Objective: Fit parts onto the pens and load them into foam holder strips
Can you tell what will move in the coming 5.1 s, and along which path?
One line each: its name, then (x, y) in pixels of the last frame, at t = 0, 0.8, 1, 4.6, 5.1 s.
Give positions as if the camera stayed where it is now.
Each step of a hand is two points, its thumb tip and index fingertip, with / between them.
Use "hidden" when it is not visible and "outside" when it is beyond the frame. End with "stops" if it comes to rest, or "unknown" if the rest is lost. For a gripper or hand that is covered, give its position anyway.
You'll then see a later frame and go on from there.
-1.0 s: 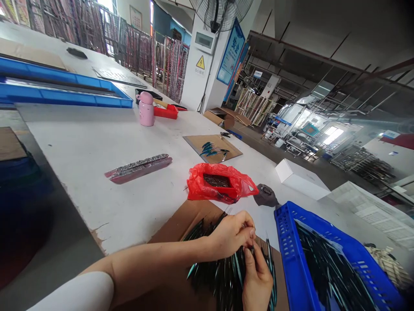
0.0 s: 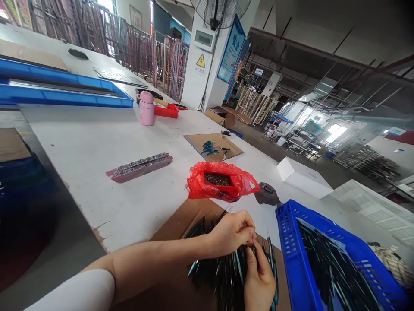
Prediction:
foil-covered pink foam holder strip: hidden hidden hidden (166, 254) (168, 280)
dark teal pen: (254, 251) (254, 252) (254, 252) hidden (220, 269)
left hand: (251, 231)/(252, 231) (254, 234)/(250, 231) (255, 237)/(250, 234) (182, 199)/(187, 202) (199, 210)/(206, 220)

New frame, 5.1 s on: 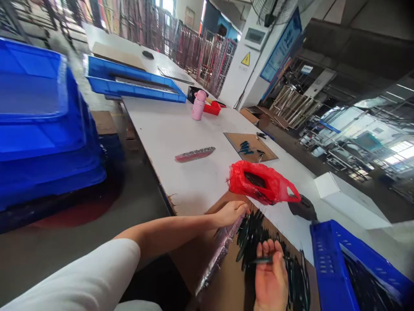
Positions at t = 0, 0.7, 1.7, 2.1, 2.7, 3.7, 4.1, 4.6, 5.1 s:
dark teal pen: (264, 260) (262, 269) (264, 233) stops
left hand: (247, 205)/(249, 214) (245, 211)/(246, 221) (247, 216)/(250, 219) (247, 215)/(249, 219) (246, 215)/(248, 219) (247, 215)/(248, 219) (247, 215)/(248, 219) (246, 216)/(247, 219) (243, 215)/(246, 220)
right hand: (279, 252)/(275, 246) (252, 261)/(252, 259) (265, 227)/(261, 229) (261, 226)/(258, 228) (261, 226)/(258, 227) (261, 226)/(257, 228) (260, 226)/(258, 227) (258, 225)/(258, 228) (255, 224)/(255, 227)

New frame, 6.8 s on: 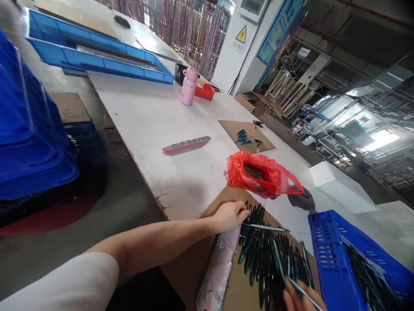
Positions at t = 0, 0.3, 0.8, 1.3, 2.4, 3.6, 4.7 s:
dark teal pen: (304, 294) (266, 255) (266, 249) (265, 248) (268, 248) (265, 245) (266, 244)
right hand: (305, 275)/(302, 269) (266, 248)/(263, 245) (273, 244)/(265, 240) (270, 243)/(263, 239) (263, 241)/(262, 238) (263, 239)/(259, 231) unknown

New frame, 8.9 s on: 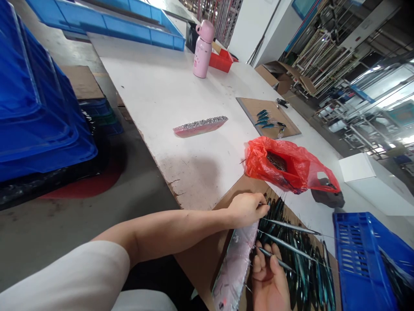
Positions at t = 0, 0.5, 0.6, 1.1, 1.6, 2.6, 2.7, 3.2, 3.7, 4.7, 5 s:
left hand: (267, 207)/(265, 207) (267, 207)/(265, 207) (267, 208)/(265, 208) (268, 207)/(265, 207) (270, 214)/(268, 208) (270, 214)/(268, 208) (269, 213)/(268, 208) (269, 214)/(269, 209) (274, 217)/(269, 207) stops

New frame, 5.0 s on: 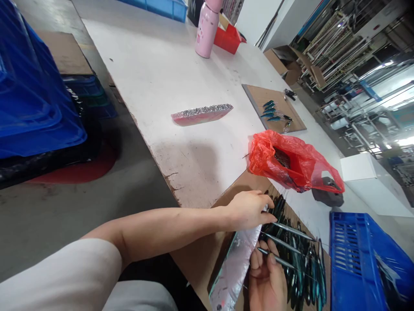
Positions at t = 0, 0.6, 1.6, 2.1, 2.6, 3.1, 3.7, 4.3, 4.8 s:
foil-covered pink foam holder strip: (236, 261) (237, 259) (240, 265) outside (282, 310) (282, 310) (282, 310) (279, 304) (269, 300)
dark teal pen: (296, 232) (298, 232) (310, 242) (340, 268) (339, 267) (339, 266) (338, 266) (330, 258) (324, 265)
dark teal pen: (287, 247) (288, 247) (299, 258) (338, 292) (335, 287) (334, 285) (333, 284) (325, 276) (320, 285)
dark teal pen: (277, 258) (279, 263) (273, 259) (312, 304) (307, 288) (307, 289) (307, 289) (314, 291) (306, 286)
left hand: (276, 221)/(273, 209) (278, 218)/(273, 208) (287, 225)/(283, 213) (306, 252)/(301, 241) (305, 255)/(302, 244) (305, 255)/(302, 244) (307, 255)/(302, 242) (300, 250)/(297, 238) (298, 250)/(295, 239)
right hand: (273, 253)/(270, 244) (279, 256)/(271, 248) (280, 259)/(272, 247) (321, 304)/(307, 281) (313, 289)/(300, 269) (313, 289)/(298, 268) (311, 289)/(299, 269) (310, 290)/(304, 270) (304, 285)/(296, 269)

